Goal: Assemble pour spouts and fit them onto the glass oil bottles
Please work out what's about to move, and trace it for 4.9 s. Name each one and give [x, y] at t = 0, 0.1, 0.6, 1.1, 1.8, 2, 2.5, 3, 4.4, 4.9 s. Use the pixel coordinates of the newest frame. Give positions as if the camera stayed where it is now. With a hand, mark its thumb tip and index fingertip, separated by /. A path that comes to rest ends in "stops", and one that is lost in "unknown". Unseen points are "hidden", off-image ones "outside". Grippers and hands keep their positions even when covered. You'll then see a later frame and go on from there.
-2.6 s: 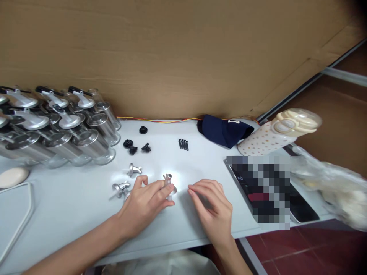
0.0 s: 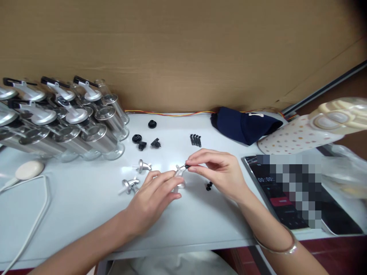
silver pour spout body: [179, 178] [180, 178] [182, 182] [184, 183] [183, 184] [184, 184] [185, 188] stops
small black nozzle tip: [187, 167] [187, 167] [187, 170] [191, 171] [193, 173] [194, 174] [194, 176] [196, 180] [191, 176] [189, 175]
left hand: [176, 191]/[183, 181] [178, 193]/[184, 182] [179, 197]/[186, 184] [180, 197]/[187, 187] [178, 197]/[186, 189] [178, 197]/[189, 187] [181, 200]/[189, 194] [182, 201]/[189, 196] [182, 200]/[188, 193] [183, 205]/[187, 193]
right hand: [187, 167]/[186, 166] [187, 169]/[187, 167] [186, 173]/[185, 170] [191, 172]/[178, 166] [194, 170]/[179, 174] [193, 171]/[175, 172] [197, 174]/[180, 179] [197, 176]/[184, 181] outside/[343, 199] [190, 204]/[183, 190]

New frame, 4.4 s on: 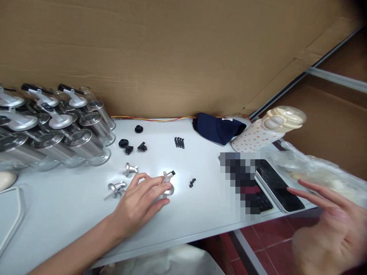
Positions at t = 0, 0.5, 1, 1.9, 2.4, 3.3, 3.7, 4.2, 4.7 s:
silver pour spout body: [167, 184] [168, 186] [173, 191] [177, 188] [167, 154] [161, 163] [162, 157] stops
small black nozzle tip: [173, 173] [171, 172] [176, 177] [179, 173] [173, 140] [171, 152] [172, 147] [175, 149] [174, 151]
black ribbed stopper: [142, 147] [142, 147] [142, 147] [158, 157] [164, 183] [159, 175] [162, 170] [160, 167] [157, 167]
left hand: [164, 195]/[170, 187] [166, 199]/[169, 188] [164, 198]/[171, 189] [158, 162]/[157, 161] [170, 191]/[157, 175] [163, 180]/[155, 173] [157, 173]/[157, 162] [157, 174]/[152, 166] [158, 177]/[150, 168]
right hand: [323, 212]/[281, 181] [172, 198]/[165, 185] [171, 203]/[172, 190] [178, 201]/[182, 188] [162, 172]/[171, 152] [154, 190]/[154, 162] [156, 179]/[156, 156] [160, 173]/[158, 152] [159, 174]/[156, 155]

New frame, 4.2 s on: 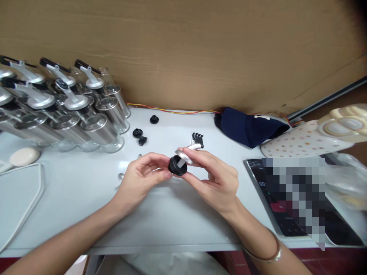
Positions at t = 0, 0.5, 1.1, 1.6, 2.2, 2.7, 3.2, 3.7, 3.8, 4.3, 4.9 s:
silver pour spout body: [186, 154] [183, 156] [183, 157] [183, 159] [180, 162] [178, 158] [178, 159] [172, 165] stops
small black nozzle tip: [202, 146] [200, 149] [198, 148] [196, 151] [193, 155] hidden hidden hidden hidden hidden [165, 153]
black ribbed stopper: [178, 165] [175, 165] [176, 167] [175, 169] [173, 170] [174, 167] [175, 167] [170, 174] [171, 173] stops
left hand: [173, 172]/[169, 163] [174, 176]/[167, 164] [172, 176]/[171, 166] [171, 177]/[169, 173] [174, 175]/[170, 175] [174, 174]/[169, 169] [175, 175]/[177, 159] [172, 178]/[183, 158] [173, 176]/[181, 158] [171, 180]/[179, 161] [169, 179]/[170, 158]
right hand: [178, 172]/[181, 148] [177, 173]/[177, 151] [173, 183]/[178, 150] [176, 178]/[176, 157] [177, 177]/[176, 163] [180, 172]/[178, 162] [177, 173]/[179, 161] [174, 176]/[172, 163] [175, 174]/[173, 165] [175, 178]/[168, 168] [178, 180]/[171, 167]

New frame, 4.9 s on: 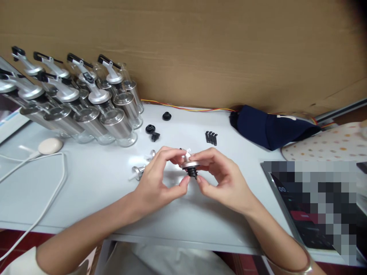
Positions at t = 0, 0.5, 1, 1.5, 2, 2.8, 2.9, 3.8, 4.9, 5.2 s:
silver pour spout body: [190, 161] [192, 160] [192, 166] [190, 165] [190, 166] [195, 177] [194, 176] [185, 172] [186, 174] [191, 169]
small black nozzle tip: [181, 150] [185, 147] [185, 153] [183, 150] [192, 151] [201, 162] [200, 162] hidden hidden hidden
black ribbed stopper: [192, 171] [192, 171] [192, 176] [190, 175] [184, 173] [188, 184] [188, 183] [180, 182] [184, 184] [189, 179]
black spout lever: [216, 139] [216, 139] [216, 139] [216, 148] [210, 154] [209, 167] [208, 167] [193, 160] [191, 162] [196, 155]
left hand: [184, 176]/[188, 155] [186, 174]/[196, 161] [187, 179]/[196, 171] [191, 181]/[192, 167] [191, 178]/[193, 164] [192, 187]/[197, 151] [192, 187]/[200, 153] [189, 183]/[187, 154] [195, 187]/[181, 160] [195, 186]/[186, 150]
right hand: [193, 178]/[188, 164] [196, 176]/[197, 164] [228, 148]/[215, 140] [223, 150]/[216, 140] [210, 150]/[215, 153] [204, 161]/[205, 163] [203, 162]/[204, 164] [191, 183]/[193, 164] [187, 195]/[192, 168] [197, 166]/[202, 161]

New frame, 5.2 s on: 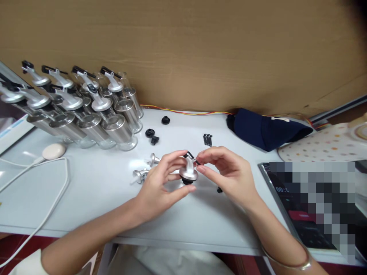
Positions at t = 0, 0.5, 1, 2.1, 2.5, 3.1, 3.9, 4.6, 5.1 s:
silver pour spout body: [189, 170] [187, 160] [190, 163] [190, 165] [190, 165] [193, 164] [189, 162] [212, 145] [212, 146]
black ribbed stopper: [188, 180] [187, 170] [190, 172] [193, 175] [192, 174] [193, 175] [190, 174] [208, 156] [209, 157]
black spout lever: [192, 157] [187, 149] [181, 157] [188, 153] [185, 152] [190, 154] [189, 153] [212, 134] [214, 135]
left hand: [193, 187]/[184, 153] [188, 171]/[192, 158] [183, 167]/[192, 160] [185, 177]/[199, 165] [184, 176]/[198, 164] [187, 176]/[193, 166] [185, 170]/[190, 168] [55, 55]/[41, 22] unknown
right hand: [195, 167]/[199, 163] [192, 177]/[188, 162] [195, 172]/[190, 164] [198, 180]/[194, 174] [193, 182]/[189, 168] [192, 174]/[201, 169] [194, 171]/[186, 172] [212, 154]/[202, 149] [212, 153]/[203, 149]

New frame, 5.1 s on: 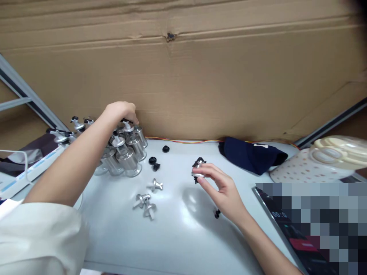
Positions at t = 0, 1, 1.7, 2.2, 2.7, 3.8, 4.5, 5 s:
silver pour spout body: [198, 170] [218, 162] [201, 162] [198, 165] [194, 168] [191, 176] [192, 176] [196, 170]
black ribbed stopper: [196, 180] [216, 170] [197, 169] [194, 172] [190, 174] hidden hidden hidden
black spout lever: [198, 162] [223, 150] [212, 153] [205, 155] [200, 158] [195, 165] [196, 171] [199, 162]
glass oil bottle with steel sleeve: [145, 137] [165, 140] [187, 189] [185, 192] [184, 191] [185, 193] [185, 193] [189, 188]
right hand: [198, 176]/[192, 173] [223, 169]/[214, 158] [189, 193]/[205, 154] [188, 183]/[194, 161] [188, 181]/[185, 166] [189, 185]/[181, 175] [192, 186]/[183, 181] [194, 182]/[187, 172]

